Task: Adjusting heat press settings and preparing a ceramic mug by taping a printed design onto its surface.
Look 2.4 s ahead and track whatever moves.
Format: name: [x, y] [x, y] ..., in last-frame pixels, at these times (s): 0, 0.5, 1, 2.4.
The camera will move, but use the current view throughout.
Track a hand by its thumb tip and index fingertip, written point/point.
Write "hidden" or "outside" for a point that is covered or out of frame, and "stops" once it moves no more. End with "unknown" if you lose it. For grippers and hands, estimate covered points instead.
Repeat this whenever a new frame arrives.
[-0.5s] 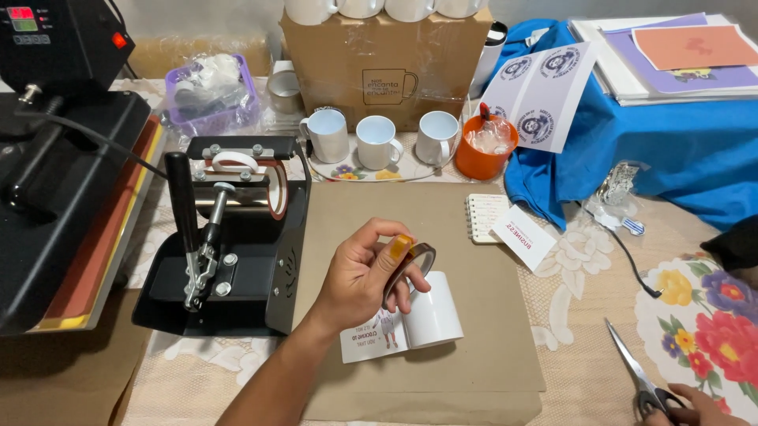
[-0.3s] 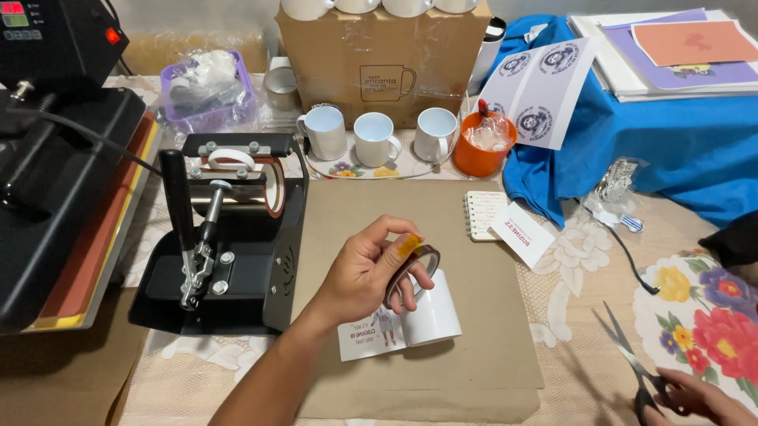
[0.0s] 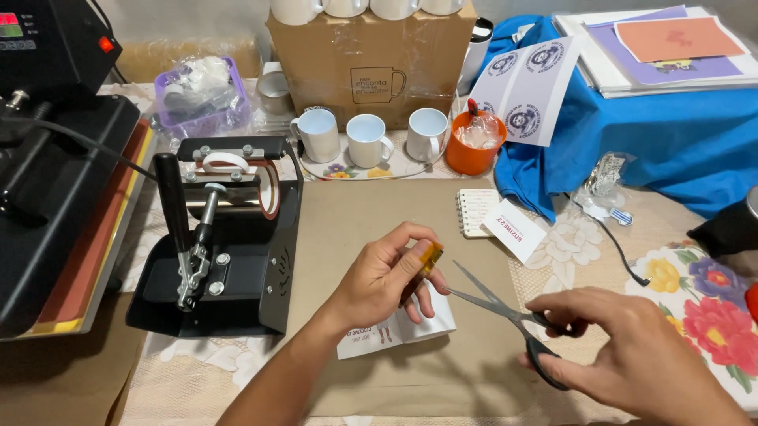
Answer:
roll of amber heat tape: [419, 272] [437, 285] [439, 259] [342, 231]
black-handled scissors: [516, 318] [507, 299] [526, 295] [551, 326]
small strip of amber tape: hidden [457, 264] [454, 224] [293, 298]
left hand: [427, 246]/[440, 250] [451, 263]/[466, 260] [442, 271]/[452, 236] [327, 329]/[310, 301]
right hand: [536, 358]/[532, 313] [519, 338]/[518, 300] [533, 337]/[540, 303] [380, 331]/[373, 318]

